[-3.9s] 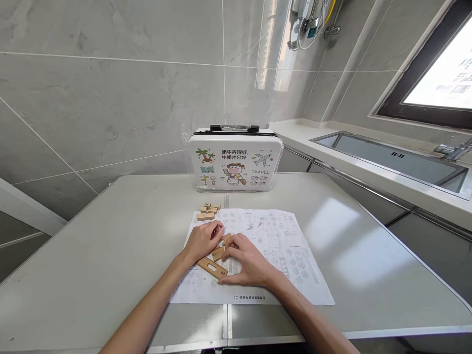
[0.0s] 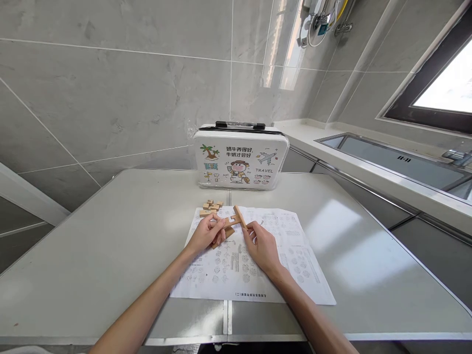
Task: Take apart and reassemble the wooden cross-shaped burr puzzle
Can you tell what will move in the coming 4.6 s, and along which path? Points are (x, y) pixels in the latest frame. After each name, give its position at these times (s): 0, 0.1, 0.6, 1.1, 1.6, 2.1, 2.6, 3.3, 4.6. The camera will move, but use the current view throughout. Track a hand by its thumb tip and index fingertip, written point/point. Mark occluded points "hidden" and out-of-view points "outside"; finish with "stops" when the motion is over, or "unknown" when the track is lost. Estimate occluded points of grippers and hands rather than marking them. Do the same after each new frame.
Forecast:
brown slotted wooden slat: (240, 218) (240, 218) (236, 221) (231, 225) (231, 223) (228, 219) (223, 216) (222, 212) (237, 222)
brown notched wooden slat: (229, 222) (229, 222) (233, 224) (236, 222) (236, 222) (231, 217) (227, 212) (226, 209) (232, 222)
brown notched wooden slat: (226, 235) (226, 235) (226, 235) (226, 235) (226, 235) (226, 235) (221, 241) (231, 239) (237, 221)
left hand: (226, 219)/(221, 227) (226, 219)/(221, 226) (228, 222)/(223, 228) (229, 224)/(225, 228) (230, 225)/(229, 227) (226, 219)/(225, 222) (221, 215)/(222, 217) (221, 215)/(219, 218) (228, 225)/(230, 225)
right hand: (245, 230)/(246, 235) (245, 230)/(246, 235) (241, 234)/(242, 240) (236, 239)/(237, 240) (236, 239)/(238, 239) (236, 238)/(238, 235) (231, 248)/(223, 236) (234, 243)/(233, 239) (243, 229)/(245, 237)

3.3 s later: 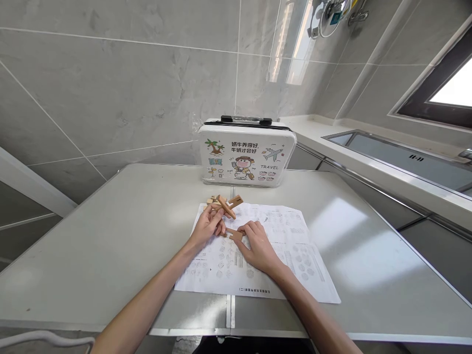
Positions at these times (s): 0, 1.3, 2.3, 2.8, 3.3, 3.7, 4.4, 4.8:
brown slotted wooden slat: (226, 207) (241, 218) (242, 219) (243, 216) (259, 207) (277, 209) (289, 210) (290, 210)
brown notched wooden slat: (230, 205) (236, 218) (239, 219) (240, 217) (258, 207) (276, 210) (287, 210) (289, 210)
brown notched wooden slat: (235, 234) (242, 217) (239, 220) (241, 217) (258, 207) (277, 209) (289, 208) (290, 209)
left hand: (225, 210)/(223, 213) (232, 221)/(233, 220) (234, 224)/(234, 223) (234, 223)/(232, 223) (224, 215)/(224, 207) (224, 216)/(220, 199) stops
right hand: (237, 238)/(237, 235) (248, 225)/(249, 233) (243, 226)/(248, 235) (248, 222)/(251, 231) (262, 214)/(263, 223) (274, 211)/(274, 215) (288, 210)/(286, 215) (283, 212)/(283, 215)

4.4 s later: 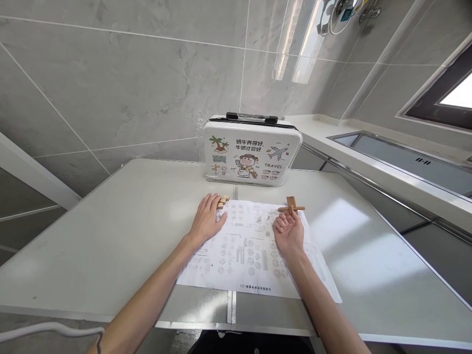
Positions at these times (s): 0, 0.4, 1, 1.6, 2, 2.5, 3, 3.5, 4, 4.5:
pale notched wooden block: (220, 206) (220, 206) (221, 208) (227, 212) (232, 216) (225, 222) (224, 219) (230, 218) (233, 217) (241, 220)
pale notched wooden block: (224, 199) (224, 199) (225, 199) (229, 200) (238, 208) (242, 219) (240, 217) (243, 218) (247, 213) (240, 221)
pale notched wooden block: (222, 203) (222, 203) (224, 203) (228, 211) (230, 215) (233, 221) (233, 221) (240, 224) stops
left hand: (226, 213)/(223, 196) (226, 213)/(224, 197) (226, 213)/(225, 197) (226, 213)/(231, 203) (233, 219)/(238, 214) (238, 226)/(231, 206) (238, 231)/(225, 214) (239, 232)/(231, 210) (240, 229)/(232, 208) (246, 238)/(239, 213)
right hand: (292, 209)/(289, 214) (286, 210)/(286, 214) (279, 212)/(284, 216) (277, 212)/(284, 218) (276, 212)/(282, 218) (250, 225)/(249, 220) (247, 228)/(244, 218) (250, 225)/(247, 218) (253, 219)/(251, 215) (248, 222)/(245, 219)

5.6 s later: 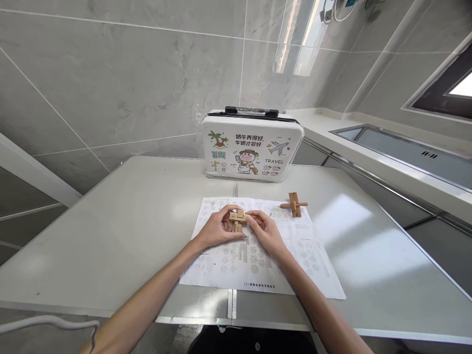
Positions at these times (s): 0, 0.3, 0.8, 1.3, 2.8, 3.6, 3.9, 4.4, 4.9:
pale notched wooden block: (239, 221) (239, 222) (234, 212) (228, 207) (234, 212) (237, 221) (237, 222) (239, 219) (254, 208)
pale notched wooden block: (238, 217) (239, 218) (234, 208) (228, 203) (234, 209) (237, 215) (236, 217) (236, 217) (253, 205)
pale notched wooden block: (240, 221) (240, 221) (240, 221) (242, 221) (245, 216) (240, 220) (241, 221) (240, 220) (255, 209)
left hand: (248, 237)/(242, 212) (247, 237)/(242, 212) (244, 226)/(235, 204) (240, 216)/(229, 199) (244, 227)/(236, 205) (247, 235)/(241, 211) (248, 235)/(243, 213) (246, 235)/(243, 209) (244, 227)/(240, 204)
right hand: (248, 217)/(245, 216) (248, 217)/(245, 216) (247, 217)/(246, 217) (244, 225)/(243, 219) (248, 220)/(246, 216) (247, 224)/(241, 218) (246, 226)/(240, 220) (247, 220)/(246, 225) (262, 207)/(258, 218)

